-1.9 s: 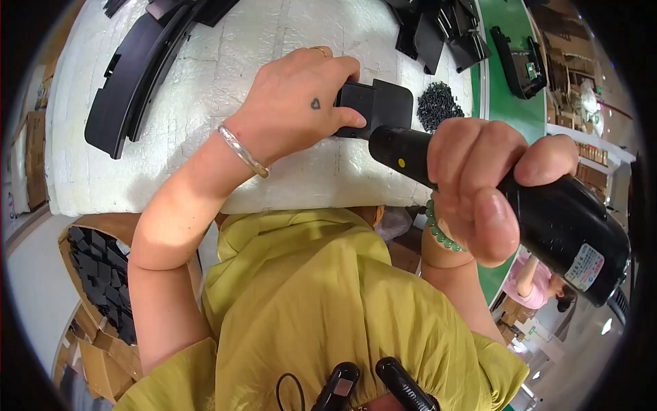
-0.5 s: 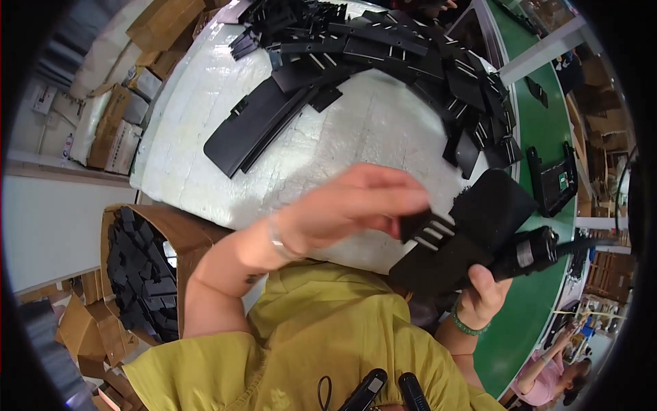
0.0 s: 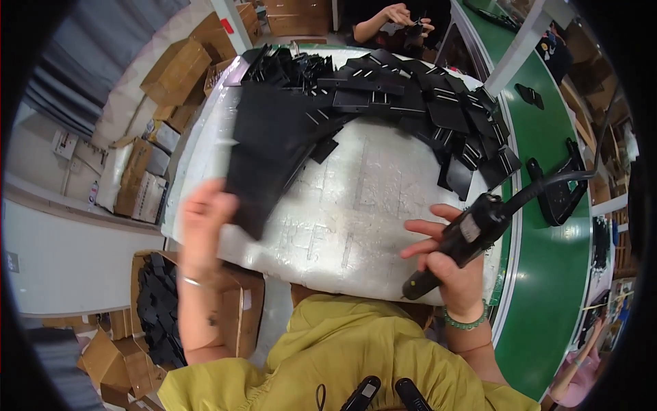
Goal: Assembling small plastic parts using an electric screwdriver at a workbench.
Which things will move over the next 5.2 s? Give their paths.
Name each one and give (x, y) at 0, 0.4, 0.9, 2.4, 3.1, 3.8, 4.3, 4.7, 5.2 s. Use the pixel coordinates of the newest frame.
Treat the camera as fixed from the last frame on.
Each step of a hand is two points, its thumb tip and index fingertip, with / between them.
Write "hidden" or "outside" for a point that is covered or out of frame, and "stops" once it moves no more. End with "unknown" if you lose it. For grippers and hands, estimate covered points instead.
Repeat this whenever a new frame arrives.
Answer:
black electric screwdriver: (460, 242) (495, 236) (534, 287) (549, 263) (551, 289) (534, 282) stops
black plastic panel: (269, 159) (214, 182) stops
small black plastic cover: (323, 150) (323, 150) (323, 150) (323, 150) (323, 150) (323, 150) (323, 150) (332, 160) (342, 171)
left hand: (226, 199)/(226, 182) (186, 170)/(173, 153) (349, 89)/(348, 67) (448, 254)/(461, 236) (474, 251)/(478, 244) (338, 146)/(342, 102) (313, 122)/(325, 87) (342, 157)/(332, 134) (344, 184)/(350, 159)
right hand: (430, 260)/(434, 208) (483, 231)/(483, 202) (532, 279)/(535, 257) (550, 250)/(561, 231) (571, 299)/(596, 270) (548, 291)/(567, 263) (544, 287)/(560, 264) (542, 289)/(560, 262) (547, 290)/(565, 261)

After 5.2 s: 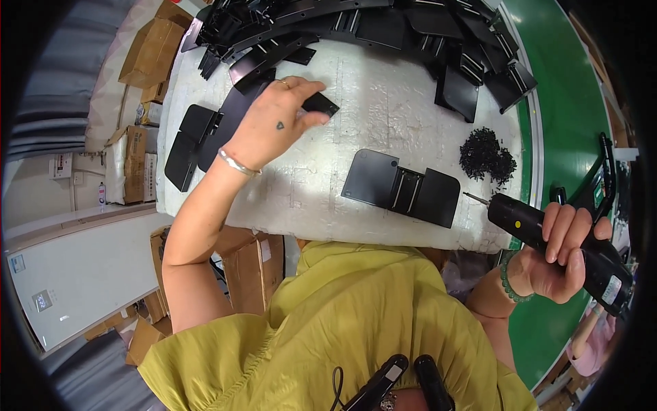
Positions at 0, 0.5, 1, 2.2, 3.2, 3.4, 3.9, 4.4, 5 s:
black electric screwdriver: (560, 245) (550, 252) (537, 253) (504, 252) (455, 220) (485, 221) (581, 148) (598, 211) (566, 274)
small black plastic cover: (319, 104) (375, 145) (406, 195) (410, 193) (411, 197) (409, 195) (412, 178) hidden hidden
left hand: (321, 117)/(323, 89) (368, 139)/(386, 120) (405, 185)/(420, 175) (413, 197)/(416, 165) (417, 197)/(413, 170) (416, 196)/(414, 170) (415, 187)/(422, 149) (485, 165)/(494, 145) (459, 179)/(469, 176)
right hand: (575, 259)/(599, 224) (573, 270)/(611, 220) (568, 277)/(595, 242) (516, 287)/(560, 242) (436, 209)/(468, 178) (444, 199)/(479, 171) (573, 121)/(583, 119) (612, 207)/(625, 189) (568, 317)/(607, 299)

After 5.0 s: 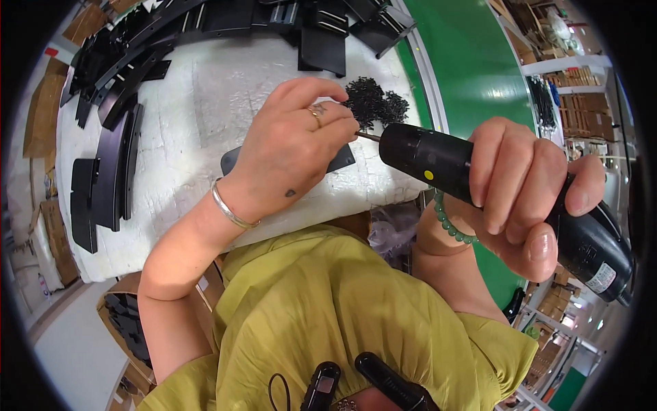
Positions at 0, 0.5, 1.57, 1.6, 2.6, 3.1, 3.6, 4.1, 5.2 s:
black electric screwdriver: (505, 193) (416, 196) (330, 203) (329, 200) (357, 156) (411, 134) (387, 127) (386, 107) (426, 128)
black plastic panel: (287, 162) (287, 162) (291, 162) (290, 162) (252, 177) (182, 137) (86, 201) hidden hidden
left hand: (340, 137)/(348, 131) (265, 125)/(268, 98) (296, 154)/(285, 136) (295, 153)/(284, 135) (121, 170)/(179, 146) (161, 195)/(157, 174) (82, 228)/(86, 224) (119, 346)/(118, 333) outside
right hand: (531, 243)/(580, 203) (458, 232)/(489, 168) (310, 208)/(333, 161) (308, 205)/(332, 157) (344, 250)/(323, 147) (346, 170)/(345, 118) (394, 94)/(372, 66) (392, 71)/(370, 45) (386, 126)/(395, 86)

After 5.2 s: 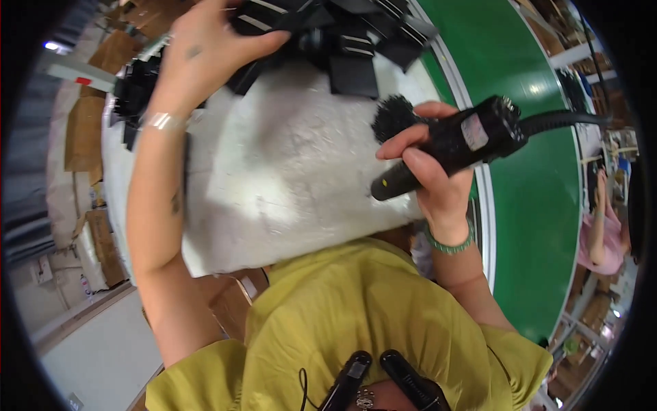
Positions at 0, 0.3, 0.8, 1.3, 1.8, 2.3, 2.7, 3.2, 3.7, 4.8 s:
black electric screwdriver: (450, 146) (526, 153) (518, 160) (543, 177) (532, 197) (496, 184) (506, 193) (495, 186) (489, 193) hidden
black plastic panel: (262, 26) (327, 189) (326, 198) (326, 198) (326, 198) (326, 198) (326, 198) (326, 198) (326, 198) (332, 210)
small black plastic cover: (197, 103) (197, 103) (197, 103) (197, 103) (197, 103) (197, 103) (217, 119) (252, 145) (288, 162) (328, 210)
left hand: (276, 32)/outside (313, 221)/(321, 164) (343, 210)/(349, 153) (417, 150)/(418, 139) (411, 158)/(412, 144) (303, 122)/(316, 87) (204, 110)/(215, 88) (251, 153)/(254, 135) (285, 159)/(283, 134) (325, 228)/(318, 183)
right hand: (411, 149)/(418, 106) (534, 139)/(542, 105) (511, 141)/(522, 118) (558, 172)/(578, 133) (563, 225)/(599, 178) (526, 190)/(548, 138) (529, 202)/(552, 152) (524, 196)/(551, 132) (535, 203)/(558, 135) unknown

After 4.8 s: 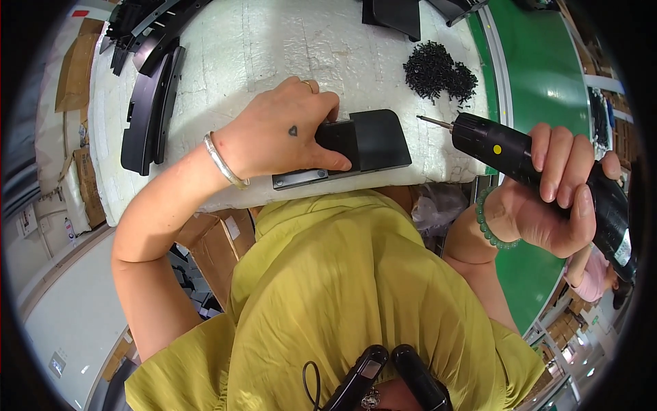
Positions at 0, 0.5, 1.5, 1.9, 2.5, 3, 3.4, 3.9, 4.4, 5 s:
black electric screwdriver: hidden (551, 181) (543, 180) (480, 110) (393, 49) (440, 42) (548, 128) (571, 151) (578, 167) (532, 162)
black plastic panel: (342, 148) (339, 127) (337, 102) (340, 104) (344, 107) (337, 112) (338, 120) (334, 131) stops
small black plastic cover: (338, 146) (336, 129) (337, 104) (344, 102) (346, 103) (336, 108) (328, 121) hidden hidden (327, 128)
left hand: (330, 167)/(331, 113) (328, 157)/(335, 96) (335, 108)/(323, 75) (337, 99)/(336, 73) (345, 96)/(344, 75) (330, 100)/(337, 73) (330, 112)/(332, 69) (442, 102)/(454, 87) (434, 94)/(431, 75) (337, 77)/(341, 18)

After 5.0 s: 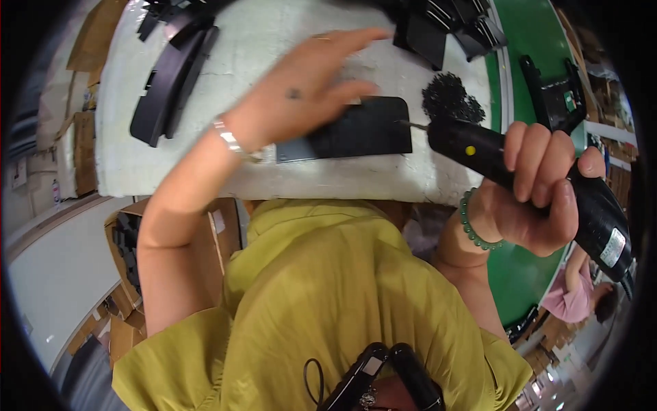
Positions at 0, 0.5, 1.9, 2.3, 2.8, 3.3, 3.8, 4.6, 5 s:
black electric screwdriver: (532, 180) (458, 187) (454, 160) (511, 135) (514, 115) (479, 117) (510, 162) (518, 154) (517, 171)
black plastic panel: (344, 130) (345, 124) (343, 112) (432, 89) (400, 88) (132, 136) (109, 135) (109, 135) hidden
black plastic panel: hidden hidden hidden hidden hidden outside outside (289, 101) (289, 101)
small black plastic cover: (347, 132) (346, 124) (343, 111) hidden hidden hidden hidden hidden hidden
left hand: (365, 86)/(381, 34) (347, 129)/(338, 97) (349, 115)/(346, 81) (409, 151)/(405, 71) (255, 166)/(235, 67) (112, 155)/(101, 149) outside (209, 19)/outside (208, 12)/outside
right hand: (562, 202)/(593, 166) (464, 219)/(512, 159) (449, 161)/(479, 100) (425, 152)/(468, 82) (422, 155)/(443, 58) (457, 105)/(457, 72) (495, 150)/(500, 118) (517, 139)/(522, 103) (519, 157)/(528, 126)

